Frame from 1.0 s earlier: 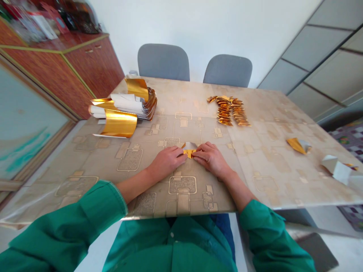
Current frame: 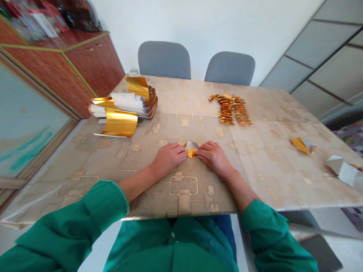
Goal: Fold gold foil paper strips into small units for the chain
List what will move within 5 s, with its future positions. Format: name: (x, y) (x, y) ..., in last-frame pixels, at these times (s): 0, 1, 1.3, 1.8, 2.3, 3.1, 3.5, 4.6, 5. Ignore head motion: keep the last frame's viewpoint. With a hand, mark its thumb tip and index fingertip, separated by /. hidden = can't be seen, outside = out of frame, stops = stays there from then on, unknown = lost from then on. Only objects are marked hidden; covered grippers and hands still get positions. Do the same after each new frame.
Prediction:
left hand: (186, 156)/(185, 155) (188, 153)/(185, 155) (187, 157)/(187, 152) (186, 152)/(186, 153) (184, 149)/(184, 149) (184, 149)/(189, 147) (186, 150)/(191, 150) (185, 155)/(189, 151) (184, 157)/(190, 153)
right hand: (196, 156)/(194, 156) (196, 155)/(194, 154) (196, 154)/(193, 156) (196, 150)/(195, 151) (196, 147)/(194, 148) (195, 146)/(195, 148) (196, 146)/(198, 148) (196, 151)/(191, 151) (198, 151)/(196, 153)

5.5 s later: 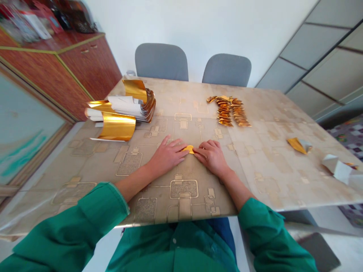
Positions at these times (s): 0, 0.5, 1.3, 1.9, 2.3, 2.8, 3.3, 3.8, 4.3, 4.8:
left hand: (184, 156)/(189, 153) (183, 156)/(184, 155) (185, 155)/(187, 151) (186, 153)/(188, 149) (186, 152)/(185, 150) (185, 150)/(187, 152) (187, 148)/(189, 149) (184, 146)/(185, 147) (193, 144)/(189, 146) (194, 147)/(190, 150)

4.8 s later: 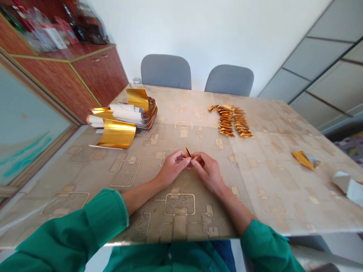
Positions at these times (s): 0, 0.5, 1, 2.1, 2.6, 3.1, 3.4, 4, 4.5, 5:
small folded gold foil piece: (189, 154) (190, 158) (193, 161) (193, 158) (194, 159) (193, 159) (193, 159) (195, 156) (246, 140) (249, 138)
right hand: (192, 160)/(191, 159) (192, 165)/(190, 158) (193, 160)/(191, 158) (198, 161)/(195, 157) (199, 162)/(198, 158) (199, 161)/(197, 160) (199, 162)/(196, 161) (201, 159)/(200, 158) (252, 141)/(253, 142) (255, 140)/(255, 140)

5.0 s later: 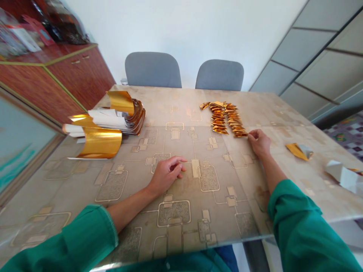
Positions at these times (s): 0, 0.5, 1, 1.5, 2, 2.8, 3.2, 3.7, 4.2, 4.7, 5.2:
gold foil sheet with white back: (121, 101) (121, 101) (121, 101) (121, 101) (121, 104) (168, 139) (181, 161) (185, 160) (187, 146) (184, 175) (187, 172)
left hand: (183, 165)/(186, 163) (183, 165)/(187, 165) (182, 166)/(187, 166) (149, 122)/(156, 120) (112, 109)/(109, 113) (161, 157)/(162, 158) (172, 164)/(178, 146) (175, 165)/(181, 141) (184, 152)/(185, 142) (175, 185)/(182, 176) (181, 196)/(178, 182)
right hand: (249, 135)/(249, 135) (249, 134)/(249, 135) (251, 139)/(250, 135) (215, 146)/(213, 145) (206, 152)/(203, 152) (200, 157)/(196, 156) (198, 158)/(195, 155) (194, 161)/(193, 151) (200, 158)/(193, 155) (194, 183)/(192, 186) (194, 170)/(198, 175)

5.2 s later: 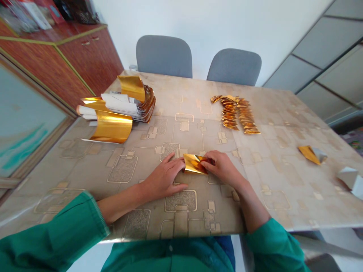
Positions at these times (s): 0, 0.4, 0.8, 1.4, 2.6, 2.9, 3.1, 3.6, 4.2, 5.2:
left hand: (187, 185)/(186, 172) (192, 196)/(198, 170) (191, 202)/(197, 174) (192, 202)/(197, 173) (190, 201)/(198, 175) (189, 201)/(196, 175) (181, 199)/(190, 178) (188, 180)/(185, 180) (189, 180)/(187, 178) (191, 176)/(187, 175)
right hand: (202, 162)/(206, 168) (202, 161)/(204, 167) (200, 157)/(204, 164) (200, 157)/(204, 164) (203, 180)/(199, 175) (202, 182)/(199, 175) (203, 182)/(199, 176) (204, 182)/(200, 176) (209, 183)/(204, 177) (198, 178)/(198, 171)

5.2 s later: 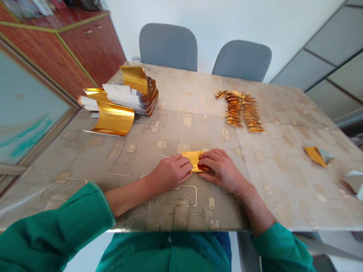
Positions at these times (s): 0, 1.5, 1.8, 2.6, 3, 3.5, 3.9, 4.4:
left hand: (192, 172)/(188, 170) (193, 170)/(197, 156) (196, 185)/(198, 161) (196, 184)/(197, 162) (196, 183)/(198, 162) (190, 181)/(193, 162) (186, 177)/(189, 163) (187, 176)/(191, 162)
right hand: (199, 174)/(199, 167) (201, 152)/(203, 155) (201, 153)/(203, 155) (202, 151)/(203, 153) (202, 163)/(198, 159) (204, 166)/(200, 163) (202, 164)/(201, 164) (199, 155)/(201, 154)

